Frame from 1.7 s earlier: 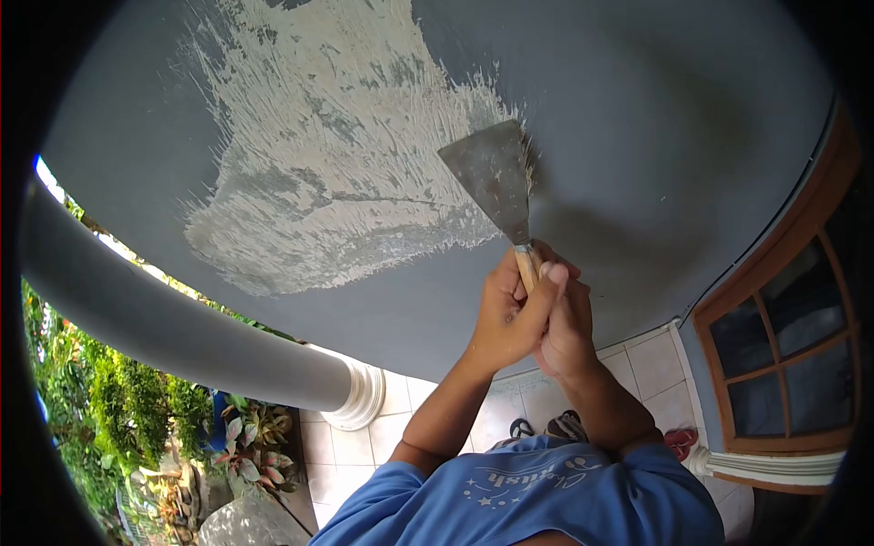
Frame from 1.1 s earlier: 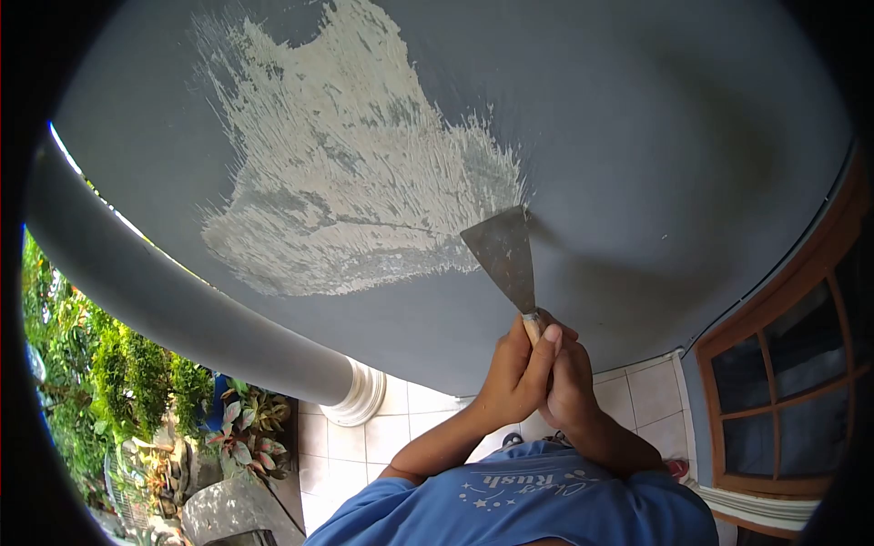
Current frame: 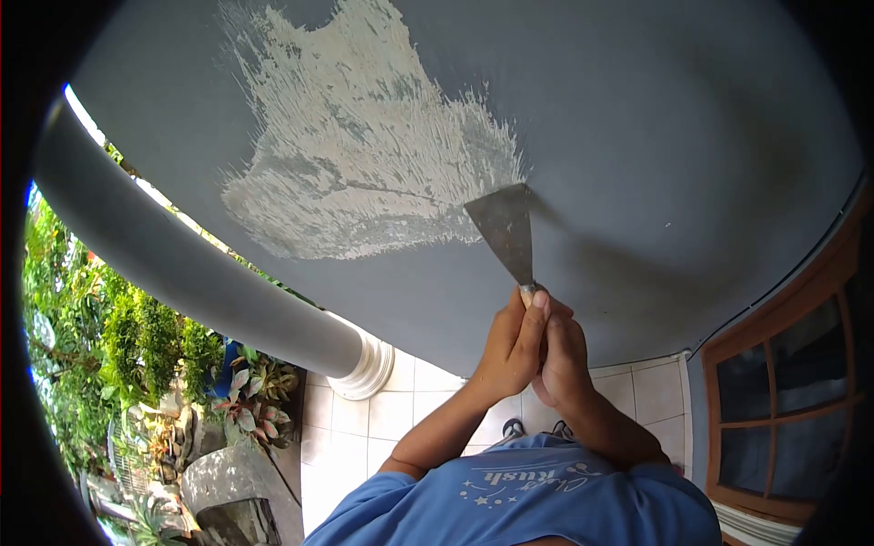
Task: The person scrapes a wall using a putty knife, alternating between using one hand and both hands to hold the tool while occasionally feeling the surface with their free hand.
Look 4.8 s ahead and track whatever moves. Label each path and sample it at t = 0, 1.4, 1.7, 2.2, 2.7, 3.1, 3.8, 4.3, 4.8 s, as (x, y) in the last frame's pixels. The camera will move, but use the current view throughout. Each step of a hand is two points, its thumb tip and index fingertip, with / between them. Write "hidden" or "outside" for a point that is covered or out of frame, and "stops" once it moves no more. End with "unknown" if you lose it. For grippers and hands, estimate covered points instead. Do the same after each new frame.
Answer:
metal putty knife with wooden handle: (513, 251) (511, 234) (503, 256) (515, 252) (501, 269) (524, 273) (509, 263) (462, 250) (501, 254)
left hand: (538, 290)/(561, 304) (531, 284)/(538, 298) (521, 293)/(526, 303) (532, 293)/(532, 305) (522, 297)/(524, 307) (534, 307)/(558, 330) (521, 298)/(553, 315) (486, 288)/(523, 297) (503, 295)/(540, 307)
right hand: (551, 288)/(522, 294) (544, 297)/(512, 306) (532, 303)/(504, 305) (534, 307)/(505, 305) (536, 312)/(506, 307) (544, 324)/(534, 305) (539, 312)/(536, 295) (494, 293)/(503, 283) (518, 297)/(525, 279)

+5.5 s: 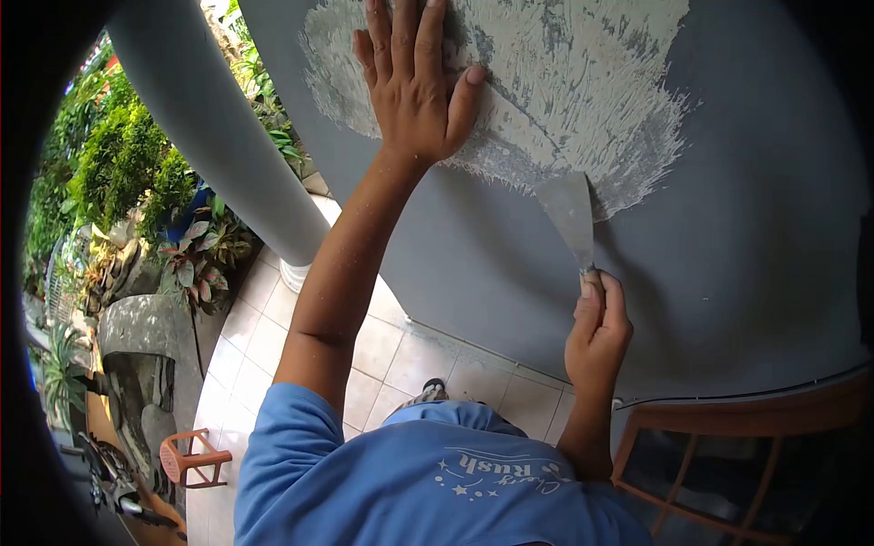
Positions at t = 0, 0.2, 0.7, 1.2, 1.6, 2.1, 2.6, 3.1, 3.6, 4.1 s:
metal putty knife with wooden handle: (578, 235) (585, 229) (619, 259) (587, 242) (583, 246) (565, 232) (576, 248) (581, 247) (599, 262) (579, 245)
left hand: (470, 62)/outside (470, 66)/outside (475, 87)/(429, 16) (459, 125)/(437, 65) (460, 123)/(442, 68) (464, 126)/(458, 73) (463, 126)/(448, 75) stops
right hand: (589, 288)/(588, 275) (603, 288)/(607, 272) (628, 309)/(620, 307) (592, 287)/(604, 252) (585, 300)/(601, 264) (571, 289)/(583, 250) (573, 302)/(590, 269) (575, 300)/(593, 268) (590, 310)/(606, 276) (581, 303)/(596, 269)

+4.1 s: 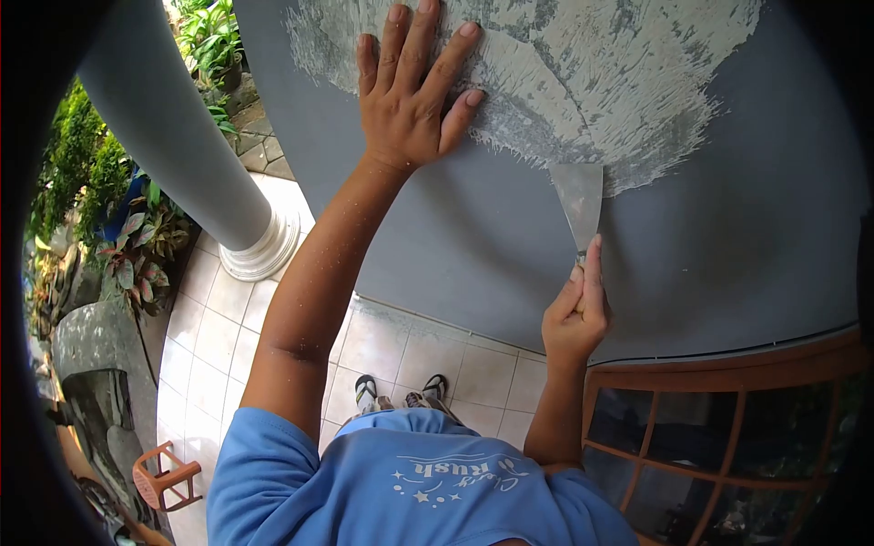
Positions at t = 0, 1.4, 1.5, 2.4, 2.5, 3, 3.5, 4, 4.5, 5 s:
metal putty knife with wooden handle: (582, 218) (575, 210) (579, 218) (583, 227) (579, 223) (585, 224) (569, 207) (579, 209) (582, 225) (590, 234)
right hand: (583, 276)/(601, 243) (565, 261)/(588, 230) (576, 273)/(597, 243) (573, 273)/(591, 243) (570, 275)/(591, 248) (577, 277)/(596, 247) (572, 263)/(591, 229) (574, 263)/(593, 231) (576, 275)/(595, 244) (577, 279)/(597, 251)

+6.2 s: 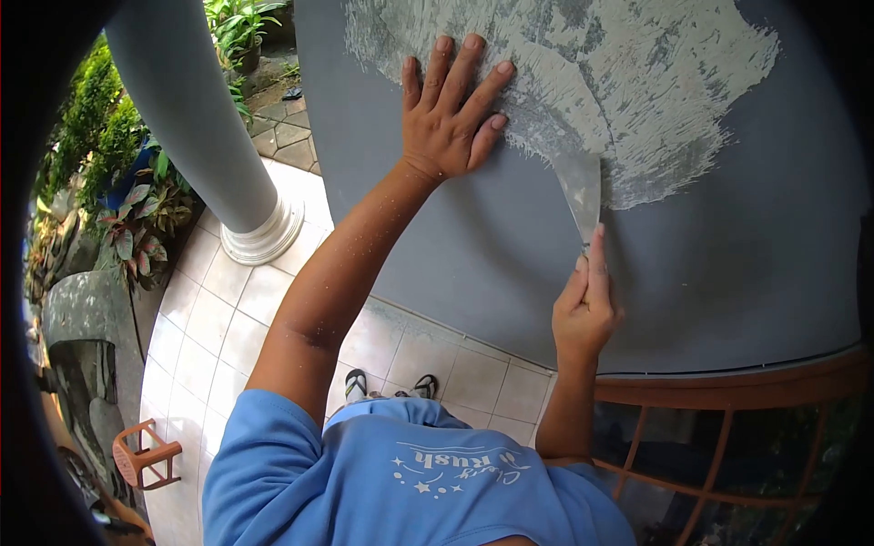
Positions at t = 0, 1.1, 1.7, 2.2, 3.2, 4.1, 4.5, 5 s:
metal putty knife with wooden handle: (583, 210) (572, 193) (631, 242) (609, 240) (607, 239) (591, 220) (611, 243) (609, 239)
right hand: (589, 263)/(605, 229) (580, 249)/(595, 216) (609, 297)/(631, 262) (603, 283)/(615, 265) (604, 278)/(621, 257) (590, 266)/(607, 245) (603, 274)/(621, 254) (606, 280)/(623, 260)

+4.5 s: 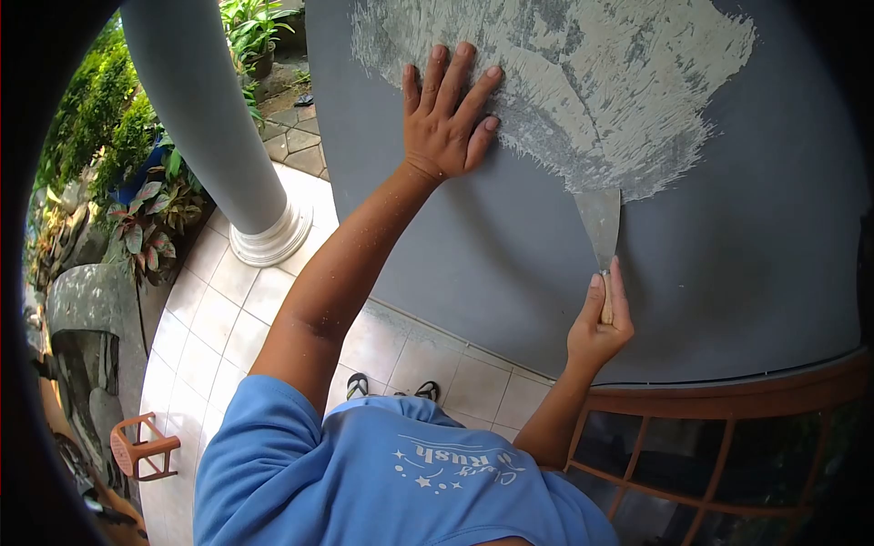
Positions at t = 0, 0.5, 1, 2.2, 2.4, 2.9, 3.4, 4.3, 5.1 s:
metal putty knife with wooden handle: (602, 240) (600, 236) (599, 232) (588, 213) (591, 220) (584, 215) (657, 252) (573, 240) (580, 231)
right hand: (595, 270)/(612, 251) (597, 276)/(614, 257) (595, 267)/(612, 248) (585, 257)/(605, 236) (582, 254)/(603, 232) (583, 258)/(602, 235) (638, 292)/(647, 273) (569, 296)/(543, 299) (578, 281)/(556, 266)

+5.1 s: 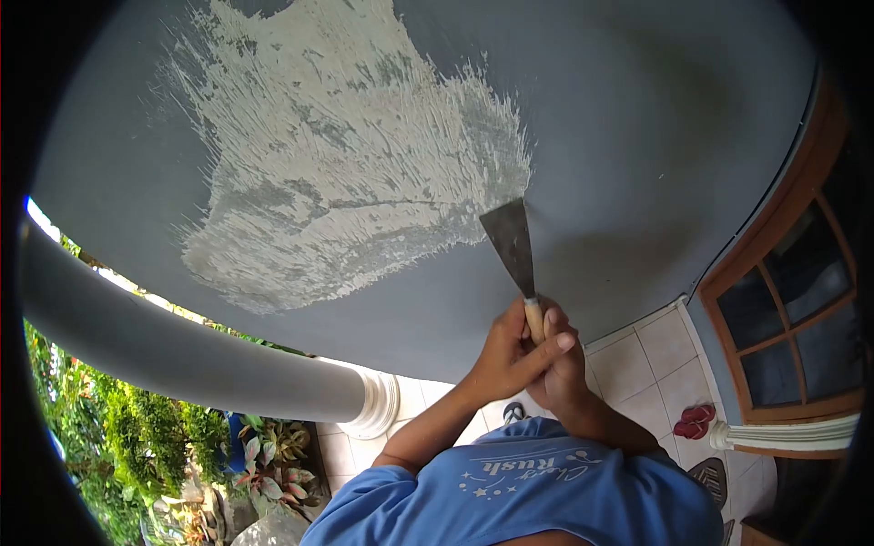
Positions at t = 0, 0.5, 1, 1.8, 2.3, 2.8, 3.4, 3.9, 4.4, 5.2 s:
metal putty knife with wooden handle: (518, 263) (522, 266) (518, 265) (524, 243) (530, 219) (517, 267) (541, 264) (524, 256) (529, 262) (534, 260)
left hand: (555, 323)/(558, 322) (550, 312)/(554, 316) (543, 310)/(553, 319) (542, 290)/(547, 297) (553, 273)/(563, 290) (552, 320)/(554, 321) (581, 315)/(580, 317) (559, 305)/(564, 311) (565, 312)/(570, 320) (567, 289)/(581, 297)
right hand: (557, 302)/(527, 311) (559, 308)/(528, 311) (554, 310)/(523, 312) (557, 294)/(526, 293) (570, 271)/(550, 294) (549, 309)/(521, 299) (584, 308)/(551, 290) (569, 301)/(535, 287) (575, 310)/(541, 295) (579, 292)/(552, 285)

